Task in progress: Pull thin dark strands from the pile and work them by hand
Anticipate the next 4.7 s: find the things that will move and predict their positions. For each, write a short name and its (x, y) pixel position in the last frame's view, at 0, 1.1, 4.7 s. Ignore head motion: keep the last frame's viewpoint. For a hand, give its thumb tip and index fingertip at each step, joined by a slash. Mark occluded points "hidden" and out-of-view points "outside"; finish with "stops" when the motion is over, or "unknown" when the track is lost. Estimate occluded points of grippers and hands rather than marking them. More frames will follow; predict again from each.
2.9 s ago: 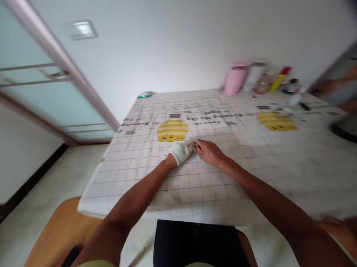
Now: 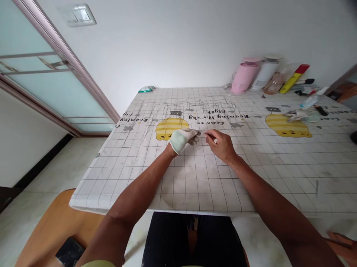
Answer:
single thin dark strand: (202, 133) (201, 134) (190, 125)
left hand: (197, 131)/(200, 134) (199, 137)/(201, 139) (171, 118)/(176, 119)

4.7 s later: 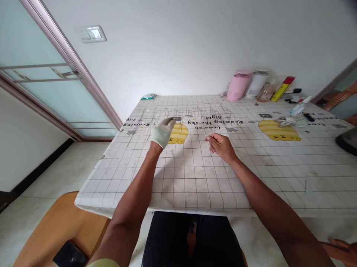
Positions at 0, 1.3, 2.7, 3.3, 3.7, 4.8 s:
single thin dark strand: (190, 128) (102, 155) hidden hidden hidden hidden
left hand: (173, 122)/(177, 123) (99, 154)/(103, 156) (131, 153)/(126, 149) unknown
right hand: (207, 137)/(207, 142) (194, 182)/(194, 186) (196, 182)/(196, 185) (199, 200)/(200, 186) (198, 201)/(197, 190) (240, 154)/(238, 143)

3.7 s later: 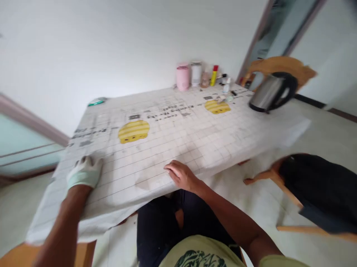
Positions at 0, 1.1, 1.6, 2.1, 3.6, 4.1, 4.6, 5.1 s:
pile of thin dark strands: (152, 109) (152, 109) (152, 109) (151, 111) (195, 124) (191, 122) stops
left hand: (103, 158)/(96, 160) (73, 162)/(68, 157) unknown
right hand: (166, 176)/(163, 168) (192, 130)/(190, 123) (180, 101)/(185, 100) (161, 108)/(164, 107) (175, 137)/(170, 133) (183, 131)/(176, 123) (179, 128)/(174, 127) (151, 131)/(152, 131)

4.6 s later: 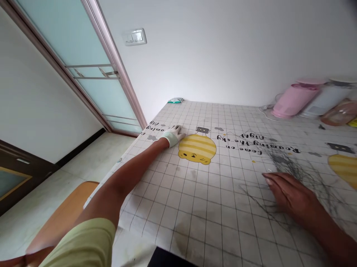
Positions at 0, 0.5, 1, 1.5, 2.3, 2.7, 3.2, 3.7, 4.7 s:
single thin dark strand: hidden (205, 162) (207, 162) (214, 159) (211, 162) (213, 163) (213, 162) (213, 161) (214, 159)
left hand: (186, 137)/(183, 132) (199, 171)/(201, 162) (197, 167)/(201, 161) (204, 151)/(205, 156) (209, 157)/(205, 166) (211, 158)/(206, 168) (211, 159)/(206, 167) (210, 161)/(209, 164) (209, 162)/(208, 161)
right hand: (269, 184)/(259, 175) (225, 170)/(224, 168) (216, 168)/(213, 172) (226, 167)/(222, 174) (219, 169)/(214, 169) (219, 168)/(218, 173) (219, 168)/(217, 170) (219, 168)/(215, 165) (219, 169)/(215, 157)

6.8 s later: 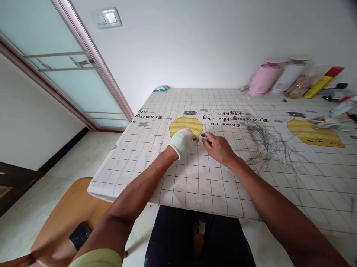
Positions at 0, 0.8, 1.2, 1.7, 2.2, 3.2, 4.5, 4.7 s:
left hand: (197, 139)/(192, 146) (196, 134)/(198, 131) (192, 133)/(194, 135) (192, 132)/(191, 133) (202, 134)/(200, 137) (199, 135)/(197, 137) (198, 136)/(194, 140) (197, 135)/(195, 140)
right hand: (204, 140)/(201, 138) (203, 140)/(201, 141) (200, 140)/(199, 145) (204, 132)/(203, 137) (203, 133)/(200, 134) (209, 133)/(203, 132) (200, 136)/(209, 146) (200, 135)/(208, 145)

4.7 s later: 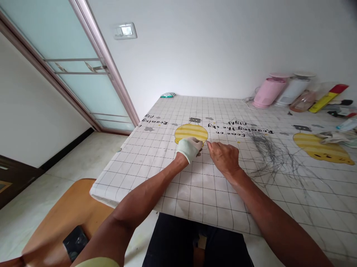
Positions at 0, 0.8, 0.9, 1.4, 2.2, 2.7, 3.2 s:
single thin dark strand: (205, 142) (201, 143) (201, 143) (203, 142) (199, 144) stops
left hand: (202, 143)/(201, 147) (195, 137)/(195, 142) (197, 138)/(196, 141) (196, 135)/(196, 139) (192, 125)/(195, 134) (200, 133)/(200, 138) (199, 134)/(200, 138)
right hand: (206, 143)/(213, 153) (206, 148)/(205, 154) (206, 148)/(205, 154) (207, 147)/(205, 151) (203, 150)/(207, 158) (199, 154)/(202, 161) (197, 154)/(201, 160)

